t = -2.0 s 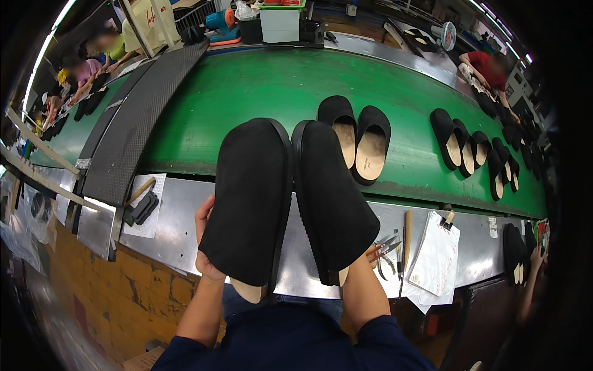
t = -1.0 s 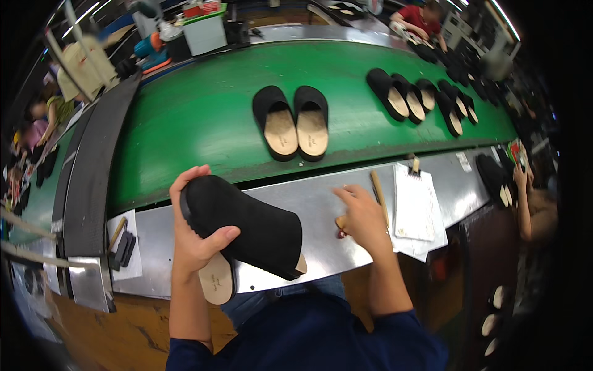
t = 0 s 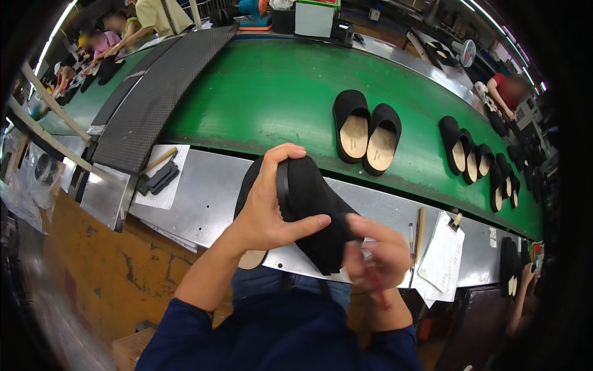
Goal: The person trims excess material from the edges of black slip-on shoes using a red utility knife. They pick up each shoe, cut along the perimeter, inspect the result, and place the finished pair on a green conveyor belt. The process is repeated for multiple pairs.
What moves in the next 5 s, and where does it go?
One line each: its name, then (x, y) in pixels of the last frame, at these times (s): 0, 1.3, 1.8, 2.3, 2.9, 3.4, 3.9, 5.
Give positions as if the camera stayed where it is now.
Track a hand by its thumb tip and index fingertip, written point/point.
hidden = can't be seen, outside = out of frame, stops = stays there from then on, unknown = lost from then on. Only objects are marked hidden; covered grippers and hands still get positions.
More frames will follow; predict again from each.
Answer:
black slip-on shoe: (248, 209) (248, 209) (253, 196) (201, 114) (167, 54) (167, 54) (167, 54) hidden
black slip-on shoe: (315, 211) (323, 224) (295, 220) (232, 115) (189, 42) (189, 42) (189, 42) hidden
black slip-on shoe: (352, 125) (352, 125) (352, 125) (352, 125) (338, 115) (300, 191) (300, 194) (298, 196)
black slip-on shoe: (382, 138) (382, 138) (382, 138) (382, 138) (366, 133) (344, 201) stops
red thread snips: (373, 276) (397, 243) stops
left hand: (322, 219)/(301, 151) (291, 187)/(291, 173) (268, 225)/(260, 223) (144, 27)/(135, 32) (350, 123)/(341, 125) (296, 213)/(295, 205) (283, 214)/(271, 194) (283, 221)/(273, 201)
right hand: (346, 242)/(364, 235) (389, 241)/(390, 230) (338, 226)/(333, 215) (335, 227)/(337, 221) (337, 224)/(339, 217) (361, 231)/(366, 220) (333, 207)/(335, 204) (412, 217)/(413, 210)

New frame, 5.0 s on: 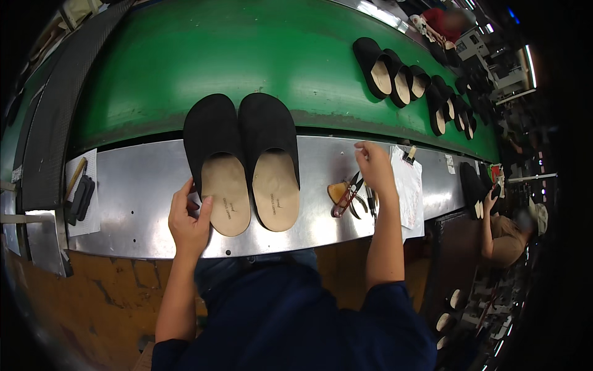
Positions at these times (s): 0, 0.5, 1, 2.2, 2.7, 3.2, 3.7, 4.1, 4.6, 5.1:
black slip-on shoe: (218, 163) (218, 159) (219, 158) (219, 160) (218, 152) (193, 120) (190, 152) (203, 138) (194, 170) (191, 167)
black slip-on shoe: (271, 160) (271, 160) (271, 160) (271, 160) (273, 145) (284, 106) (256, 126) (274, 115) (270, 143) (286, 143)
left hand: (210, 197)/(192, 178) (209, 194)/(192, 175) (211, 193)/(195, 175) (209, 192)/(193, 173) (205, 162)/(211, 148) (135, 156)/(169, 115) (148, 144)/(183, 128) (148, 140)/(178, 118) (176, 152)/(206, 133) (152, 159)/(181, 134)
right hand: (358, 151)/(358, 143) (351, 130)/(353, 133) (356, 121)/(351, 119) (342, 124)/(342, 124) (288, 150)/(273, 150) (324, 118)/(285, 108) (294, 109)/(272, 99) (306, 120)/(274, 115) (276, 137)/(251, 133) (294, 131)/(269, 125)

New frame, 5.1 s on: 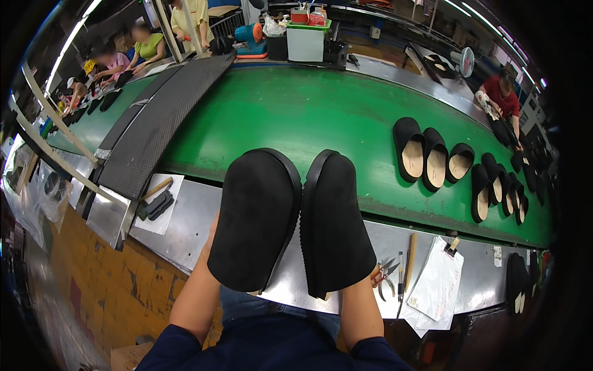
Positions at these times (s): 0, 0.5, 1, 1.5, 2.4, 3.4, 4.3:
black slip-on shoe: (254, 221) (248, 198) (249, 201) (236, 240) (239, 222) stops
black slip-on shoe: (335, 224) (328, 200) (327, 203) (302, 208) (340, 212) (363, 222) (332, 223)
red thread snips: (383, 273) (383, 273) (383, 273) (383, 273) (392, 268) (409, 275) (364, 293)
left hand: (228, 205)/(254, 195) (200, 210)/(229, 197) (203, 219)/(229, 203) (218, 218)/(218, 212) (362, 220)/(356, 144) (370, 252)/(380, 178) (321, 191)/(324, 158)
right hand: (344, 216)/(326, 207) (370, 217)/(348, 201) (360, 225)/(342, 215) (346, 224)/(331, 215) (399, 268)/(402, 252) (379, 246)/(392, 228) (346, 256)/(387, 237)

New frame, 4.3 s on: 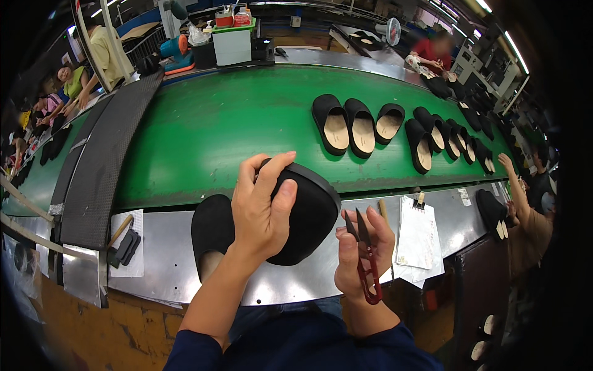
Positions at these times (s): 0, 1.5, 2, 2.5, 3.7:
black slip-on shoe: (213, 239) (227, 244) (210, 227) (97, 123) (97, 123)
black slip-on shoe: (298, 213) (285, 238) (272, 219) (114, 104) (114, 104)
left hand: (294, 185)/(288, 154) (247, 268)/(231, 256) (213, 239)/(208, 248) (149, 91)/(150, 76) (260, 191)/(255, 182)
right hand: (333, 238)/(365, 210) (289, 252)/(294, 232) (310, 245)/(303, 243) (309, 245)/(305, 243) (332, 126)/(340, 131)

